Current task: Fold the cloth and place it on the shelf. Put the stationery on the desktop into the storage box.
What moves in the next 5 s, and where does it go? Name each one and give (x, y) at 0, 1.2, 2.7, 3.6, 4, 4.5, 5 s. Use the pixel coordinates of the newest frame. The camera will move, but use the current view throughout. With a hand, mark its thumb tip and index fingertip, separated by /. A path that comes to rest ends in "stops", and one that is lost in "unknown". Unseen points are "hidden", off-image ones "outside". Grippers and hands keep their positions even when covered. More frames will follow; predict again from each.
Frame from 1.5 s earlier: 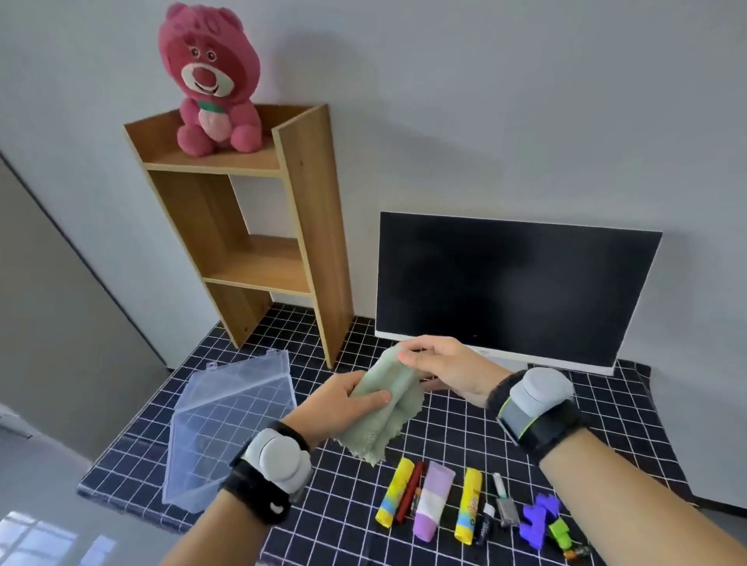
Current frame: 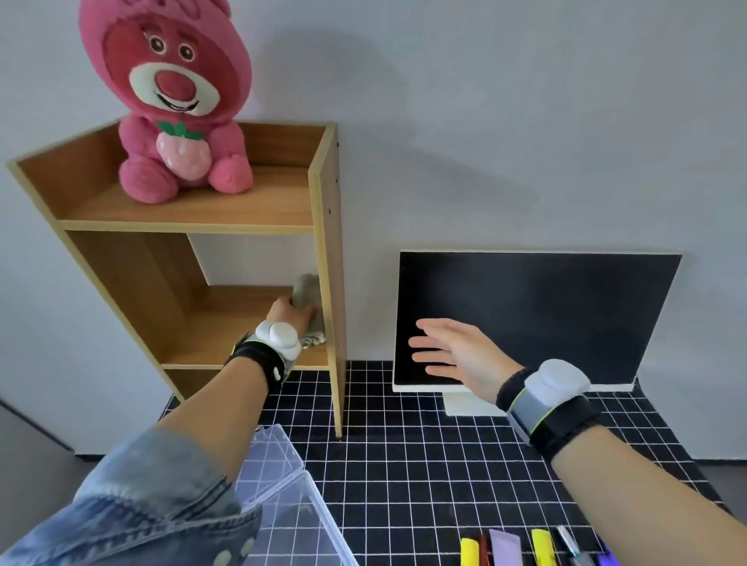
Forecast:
pale green cloth: (308, 308) (303, 329) stops
purple plastic blocks: (608, 560) (608, 560) (608, 560) outside outside outside outside
left hand: (310, 303)/(304, 313) (462, 446)/(432, 424) outside/(617, 550) outside outside outside outside/(656, 563)
right hand: (424, 327)/(416, 325) (595, 451)/(579, 444) outside/(658, 565) outside outside outside outside

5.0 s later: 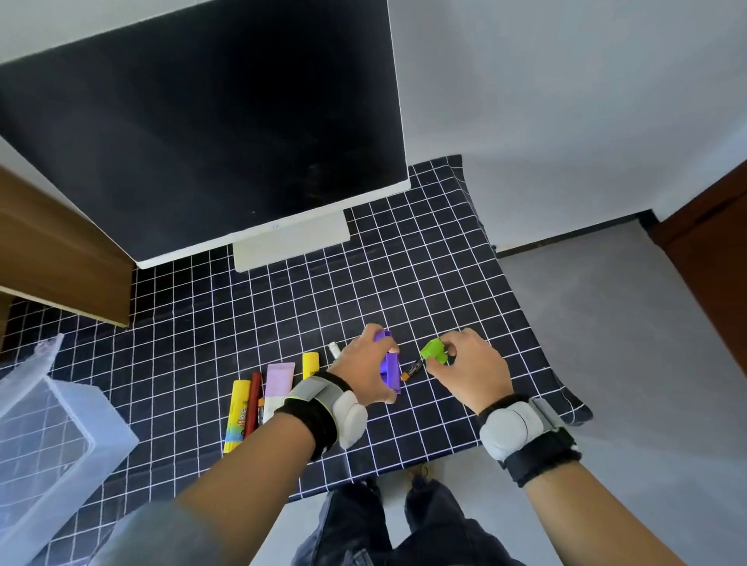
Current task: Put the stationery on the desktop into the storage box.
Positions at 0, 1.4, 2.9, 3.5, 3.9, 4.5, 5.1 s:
purple plastic blocks: (390, 362) (55, 447) (85, 454) (76, 451) stops
green plastic block: (434, 351) (101, 412) (113, 439) stops
left hand: (396, 396)/(395, 348) (66, 474)/(48, 428) (82, 466)/(70, 444) (148, 438)/(141, 404) (220, 430)/(219, 395) (259, 428)/(262, 387) (264, 421)/(256, 390)
right hand: (427, 358)/(434, 349) (57, 437)/(81, 423) (75, 434)/(71, 420) (250, 388)/(247, 370) (319, 382)/(320, 372) (388, 397)/(388, 381) (399, 385)/(425, 358)

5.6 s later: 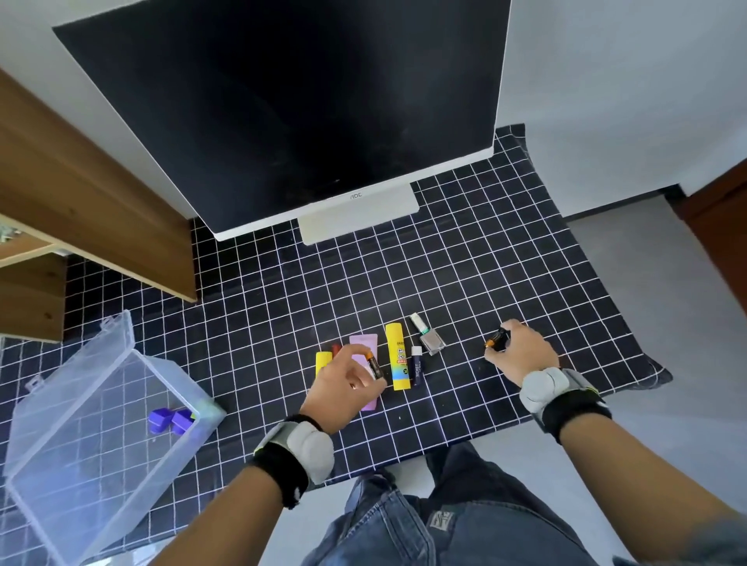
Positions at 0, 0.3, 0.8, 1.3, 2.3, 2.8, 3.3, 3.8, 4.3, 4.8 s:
black and orange battery with clip: (496, 341) (490, 340) (501, 340) (500, 329) (236, 383) (120, 412) (155, 397) (167, 402) stops
black and orange battery: (373, 365) (384, 365) hidden hidden hidden (109, 446) (127, 426) (142, 410) hidden hidden
small dark tube with white cap: (417, 364) (417, 364) (417, 364) (422, 357) (223, 403) (129, 441) (170, 434) hidden hidden hidden
left hand: (384, 379)/(372, 355) (393, 376)/(394, 354) (431, 364)/(409, 357) (431, 358)/(415, 367) (225, 396)/(225, 420) (131, 432)/(125, 460) (166, 431)/(160, 444) (145, 412)/(144, 422) (162, 394)/(180, 383) (175, 389)/(158, 367)
right hand: (487, 350)/(501, 333) (479, 353)/(488, 331) (487, 356)/(497, 330) (488, 347)/(491, 316) (253, 397)/(235, 358) (142, 407)/(127, 398) (165, 390)/(165, 385) (145, 394)/(134, 377) (227, 374)/(213, 351) (350, 336)/(336, 326)

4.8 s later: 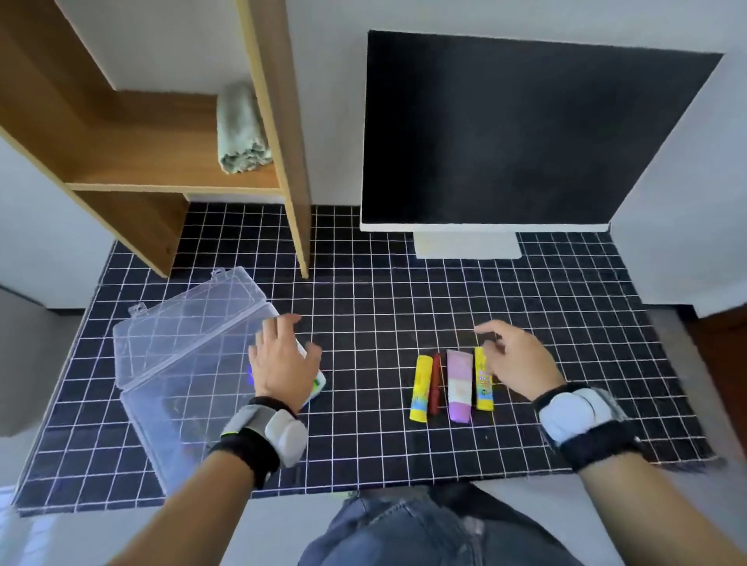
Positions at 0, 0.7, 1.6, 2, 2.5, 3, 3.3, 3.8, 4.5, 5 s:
red pen: (435, 383) (435, 383) (441, 366) (449, 364) (423, 353) (343, 365) (288, 371) (233, 394) (249, 390) (251, 388)
gray bottle with white cap: (517, 363) (517, 363) (517, 363) (516, 366) (504, 359) (422, 342) (369, 347) (274, 347) (247, 357) (245, 359)
left hand: (309, 349)/(296, 325) (444, 382)/(430, 359) (445, 374)/(428, 371) (455, 371)/(442, 373) (429, 360)/(421, 369) (348, 360)/(344, 369) (294, 373)/(289, 381) (242, 392)/(228, 395) (255, 398)/(239, 401) (259, 412)/(245, 405)
right hand: (488, 345)/(473, 333) (537, 365)/(540, 366) (549, 376)/(548, 367) (519, 373)/(535, 364) (508, 370)/(522, 369) (422, 353)/(439, 352) (364, 363)/(382, 358) (288, 347)/(286, 339) (260, 349)/(245, 332) (267, 353)/(250, 335)

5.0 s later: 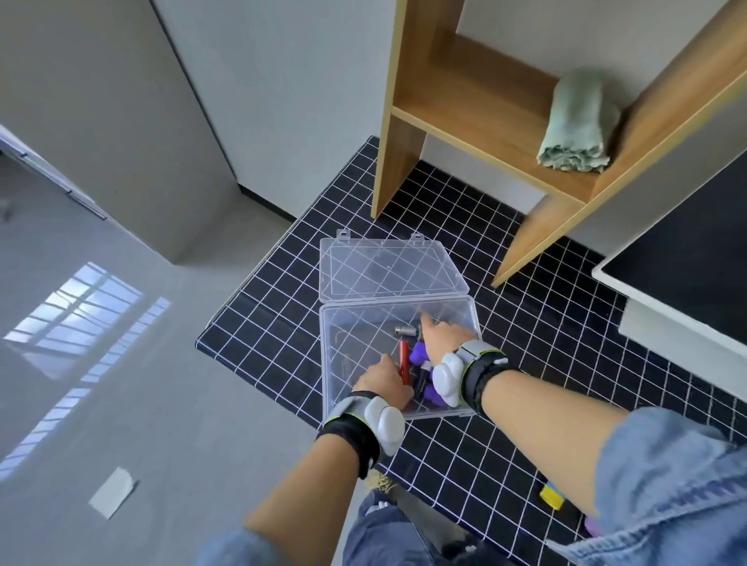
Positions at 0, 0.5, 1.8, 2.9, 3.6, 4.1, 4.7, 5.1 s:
red pen: (405, 362) (408, 351) (413, 375) stops
yellow glue stick: (553, 495) (553, 495) (553, 495) (578, 462) (524, 432) (407, 370) (387, 361) (396, 364)
yellow glue stick: (659, 506) (659, 506) (659, 506) (684, 501) (621, 431) (510, 376) (480, 369) (468, 363)
left hand: (407, 390)/(394, 374) (424, 372)/(411, 359) (590, 486)/(568, 457) (588, 493)/(568, 479) (539, 463)/(516, 457) (416, 397)/(398, 401) (402, 376)/(384, 382) (400, 389)/(388, 389)
right hand: (442, 343)/(429, 314) (490, 343)/(483, 321) (688, 530)/(697, 521) (670, 513)/(687, 538) (623, 459)/(634, 467) (505, 406)/(520, 407) (474, 392)/(495, 395) (466, 386)/(486, 386)

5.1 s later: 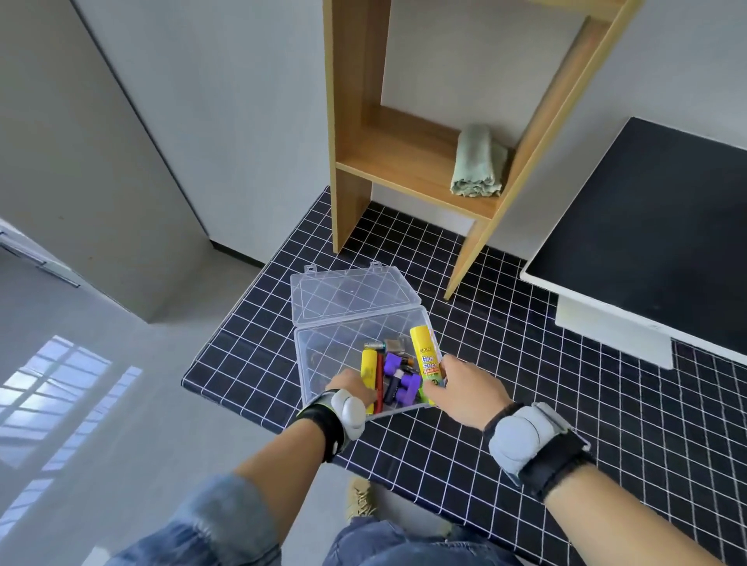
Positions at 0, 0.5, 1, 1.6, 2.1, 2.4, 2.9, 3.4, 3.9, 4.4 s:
yellow glue stick: (426, 361) (384, 354) (352, 376) (356, 381) stops
pink-purple squeeze tube: (574, 459) (574, 459) (574, 459) (574, 459) (574, 459) (574, 459) (574, 459) (573, 469) (571, 464) (568, 442)
left hand: (374, 396)/(363, 398) (321, 352)/(317, 338) (324, 361)/(301, 333) (325, 361)/(301, 332) (325, 363)/(301, 332) (327, 360)/(302, 331) (329, 364)/(306, 331) (323, 368)/(302, 336) stops
right hand: (424, 377)/(441, 376) (378, 375)/(393, 377) (348, 387)/(358, 399) (354, 398)/(351, 381) (360, 385)/(375, 384) (390, 368)/(399, 367) (514, 378)/(523, 375) (560, 455)/(592, 468) (545, 485)/(577, 493) (555, 468)/(566, 476)

